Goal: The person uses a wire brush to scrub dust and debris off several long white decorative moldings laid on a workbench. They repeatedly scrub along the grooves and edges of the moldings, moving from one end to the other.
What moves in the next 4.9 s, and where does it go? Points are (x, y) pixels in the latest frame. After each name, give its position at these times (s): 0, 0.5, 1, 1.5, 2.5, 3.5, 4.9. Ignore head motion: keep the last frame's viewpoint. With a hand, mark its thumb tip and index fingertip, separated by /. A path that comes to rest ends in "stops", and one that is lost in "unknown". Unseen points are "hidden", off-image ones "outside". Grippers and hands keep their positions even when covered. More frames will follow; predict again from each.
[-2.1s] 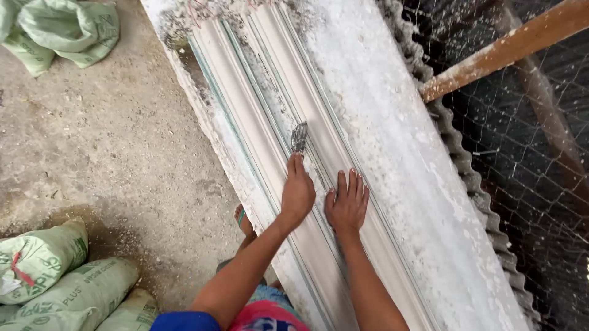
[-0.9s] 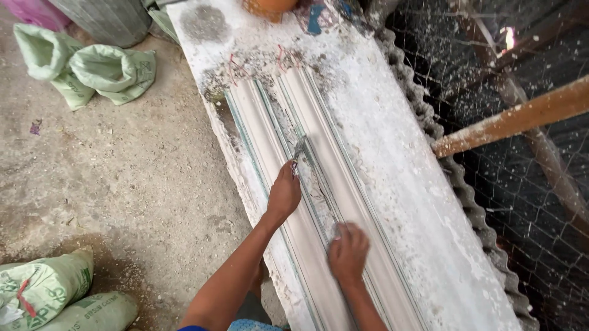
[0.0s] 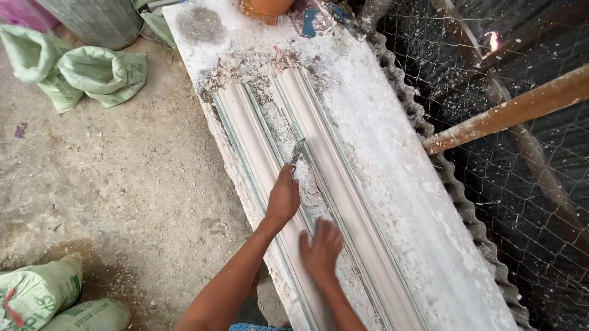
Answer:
metal scraper with purple handle: (295, 157) (288, 114) (285, 105) (301, 192) (292, 139) (330, 200) (373, 324)
left hand: (295, 180)/(291, 165) (293, 137)/(287, 122) (289, 126)/(283, 115) (300, 213)/(294, 202) (270, 136)/(284, 139) (309, 193)/(319, 201) (355, 319)/(361, 318)
right hand: (304, 232)/(319, 217) (346, 201)/(359, 189) (345, 198)/(358, 185) (347, 202)/(361, 189) (321, 298)/(349, 327) (318, 297)/(347, 330) outside

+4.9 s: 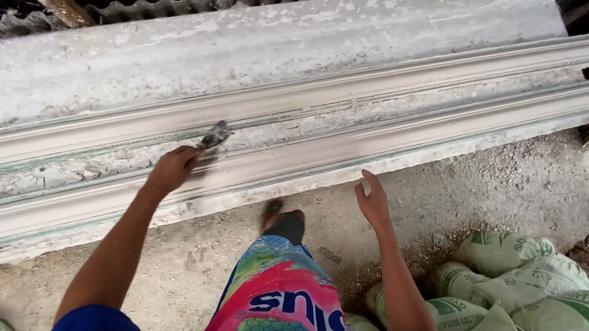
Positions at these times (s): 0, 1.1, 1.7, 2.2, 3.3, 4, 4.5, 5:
metal scraper with purple handle: (208, 142) (368, 104) (510, 82) (462, 90) outside outside outside outside
left hand: (197, 158)/(202, 152) (355, 123)/(364, 114) (504, 101)/(507, 93) (456, 105)/(459, 98) outside outside outside outside
right hand: (357, 185)/(362, 170) (449, 126)/(462, 114) (513, 131)/(507, 117) (572, 101)/(587, 81) outside outside outside outside

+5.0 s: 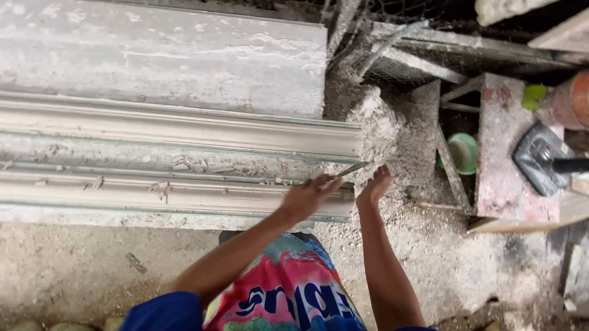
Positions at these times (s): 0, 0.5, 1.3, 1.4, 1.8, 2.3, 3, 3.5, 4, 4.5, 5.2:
metal scraper with purple handle: (339, 175) (164, 273) outside outside outside outside outside outside outside outside outside
left hand: (325, 190)/(337, 181) (171, 266)/(163, 255) outside outside outside outside outside outside outside outside outside
right hand: (391, 170)/(387, 165) (372, 155)/(363, 151) (221, 145)/(223, 139) (138, 176)/(137, 169) outside outside outside outside outside outside outside

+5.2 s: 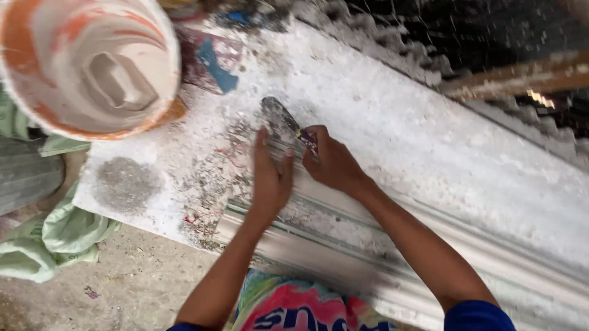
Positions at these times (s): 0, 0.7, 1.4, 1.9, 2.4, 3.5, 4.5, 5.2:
metal scraper with purple handle: (293, 127) (312, 153) (345, 167) (335, 160) (349, 170) (403, 194) (464, 216) (551, 257)
left hand: (289, 151)/(265, 129) (323, 162)/(329, 159) (340, 168)/(343, 160) (330, 159)/(338, 152) (340, 170)/(349, 167) (393, 190)/(402, 188) (455, 211)/(462, 213) (547, 255)/(544, 251)
right hand: (306, 152)/(307, 132) (456, 276)/(476, 270) (459, 284)/(479, 274) (456, 281)/(477, 272) (458, 280)/(477, 272) (459, 279)/(478, 270) (463, 281)/(485, 273) (461, 294)/(483, 284)

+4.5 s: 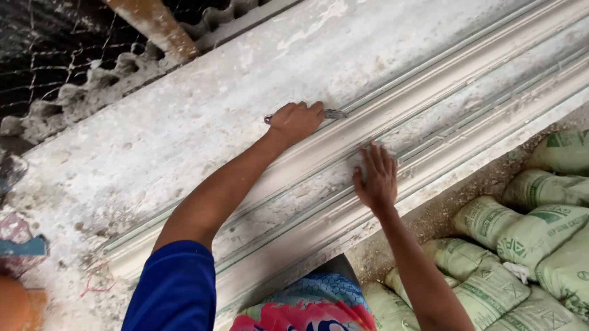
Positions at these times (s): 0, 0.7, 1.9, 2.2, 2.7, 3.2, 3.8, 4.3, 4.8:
metal scraper with purple handle: (320, 114) (418, 61) outside outside outside outside outside (573, 291) (463, 293)
left hand: (309, 119)/(318, 113) (411, 65)/(410, 62) outside outside outside outside outside (582, 288)/(578, 275) (472, 292)/(470, 279)
right hand: (356, 169)/(361, 145) (366, 179)/(370, 154) outside outside outside outside outside outside (488, 255)/(485, 273)

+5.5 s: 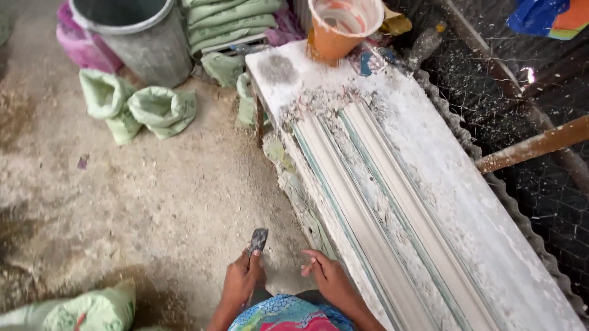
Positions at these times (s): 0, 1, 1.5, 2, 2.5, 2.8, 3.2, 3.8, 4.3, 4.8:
metal scraper with purple handle: (256, 248) (349, 163) (326, 110) (326, 107) (324, 104) (342, 122) (366, 173) (375, 194) (383, 213) (372, 186)
left hand: (256, 252)/(256, 274) (335, 166)/(343, 161) (307, 117)/(311, 119) (310, 119)/(316, 123) (315, 99)/(321, 102) (335, 117)/(340, 124) (350, 161)/(363, 172) (387, 245)/(382, 246) (375, 207)/(383, 213) (360, 172)/(370, 178)
right hand: (313, 261)/(302, 251) (351, 172)/(350, 165) (328, 114)/(328, 113) (324, 109)/(322, 116) (363, 233)/(380, 233) (373, 259)/(395, 300) (374, 259)/(397, 297) (379, 265)/(400, 304) (377, 273)/(395, 304) outside

